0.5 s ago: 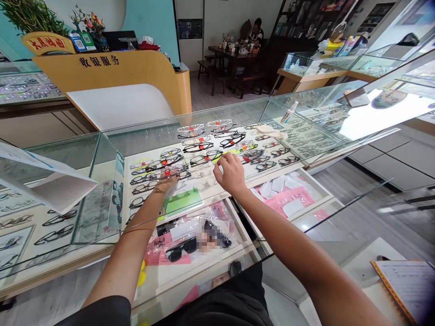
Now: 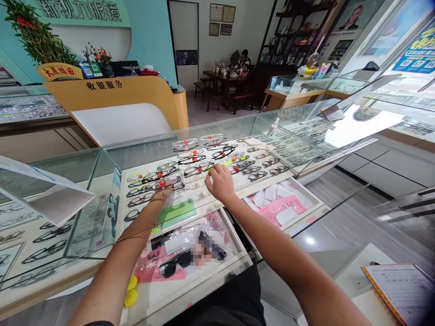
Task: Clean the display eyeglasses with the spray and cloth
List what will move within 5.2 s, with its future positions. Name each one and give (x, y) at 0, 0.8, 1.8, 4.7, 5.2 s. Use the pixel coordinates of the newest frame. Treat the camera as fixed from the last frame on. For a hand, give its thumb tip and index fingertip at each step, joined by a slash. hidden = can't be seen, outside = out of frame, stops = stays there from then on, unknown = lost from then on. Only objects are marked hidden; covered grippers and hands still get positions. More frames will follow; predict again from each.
black eyeglasses with red tag: hidden (187, 237) (159, 162) (154, 159) (154, 159)
right hand: (207, 174)/(207, 177) (205, 174)/(205, 176) (206, 175)/(206, 178) (207, 192)/(209, 199) (207, 192)/(209, 198)

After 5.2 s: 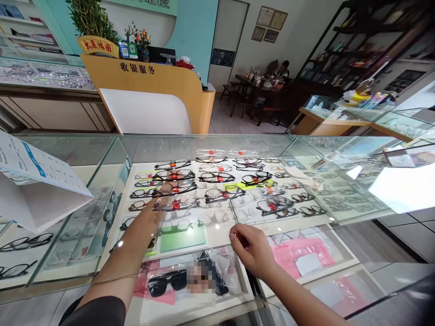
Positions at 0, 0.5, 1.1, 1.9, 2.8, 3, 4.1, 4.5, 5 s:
dark eyeglasses with yellow tag: hidden (187, 207) (192, 258) (169, 137) (170, 144) (170, 143) (176, 148) (176, 149) (174, 152)
right hand: (232, 233)/(233, 242) (230, 235)/(231, 240) (236, 231)/(235, 235) (235, 223)/(234, 228) stops

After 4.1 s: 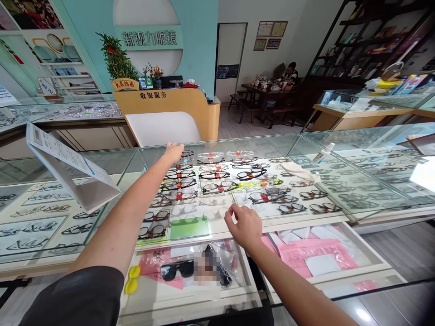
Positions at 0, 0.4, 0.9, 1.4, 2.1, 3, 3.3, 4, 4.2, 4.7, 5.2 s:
bunch of black red-tagged eyeglasses: (154, 224) (154, 224) (154, 224) (154, 224) (154, 224) (156, 224) (158, 223) (158, 217) (165, 232) (174, 278) (158, 220)
white and blue standing information sign: (73, 168) (73, 168) (73, 168) (55, 170) (28, 172) stops
left hand: (182, 155)/(183, 152) (180, 157)/(182, 153) (156, 178)/(157, 182) (122, 199)/(122, 192) (136, 262)/(125, 274) (149, 232)/(147, 231) (154, 231)/(151, 229) (153, 229)/(152, 229) (158, 244)/(157, 242) (156, 298)/(152, 296) unknown

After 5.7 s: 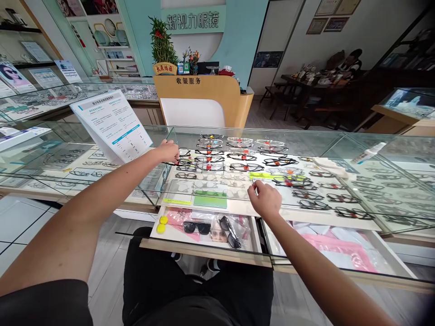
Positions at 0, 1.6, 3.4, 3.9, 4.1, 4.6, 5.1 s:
bunch of thin dark eyeglasses: (186, 175) (186, 175) hidden (168, 194) (158, 216) (161, 146) (176, 141)
left hand: (175, 164)/(173, 162) (167, 180)/(164, 184) (145, 164)/(143, 168) stops
right hand: (252, 187)/(253, 192) (239, 199)/(241, 205) unknown

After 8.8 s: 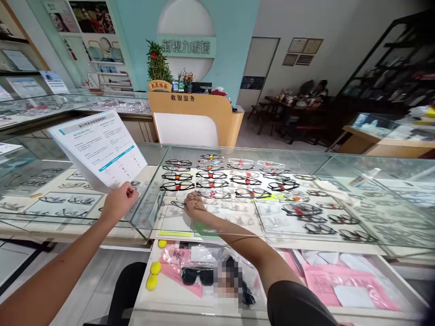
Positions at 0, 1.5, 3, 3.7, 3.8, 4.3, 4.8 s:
translucent gray eyeglasses: hidden (168, 219) (179, 156) (183, 155) stops
drawer with pink and white cloths: (343, 283) (343, 283) (343, 283) (343, 283) (343, 283) (333, 288) (326, 270)
left hand: (135, 192)/(130, 196) (137, 192)/(134, 196) (137, 191)/(133, 196) (138, 188)/(136, 191) (141, 190)/(139, 189) (144, 189)/(141, 184) (144, 189)/(140, 184)

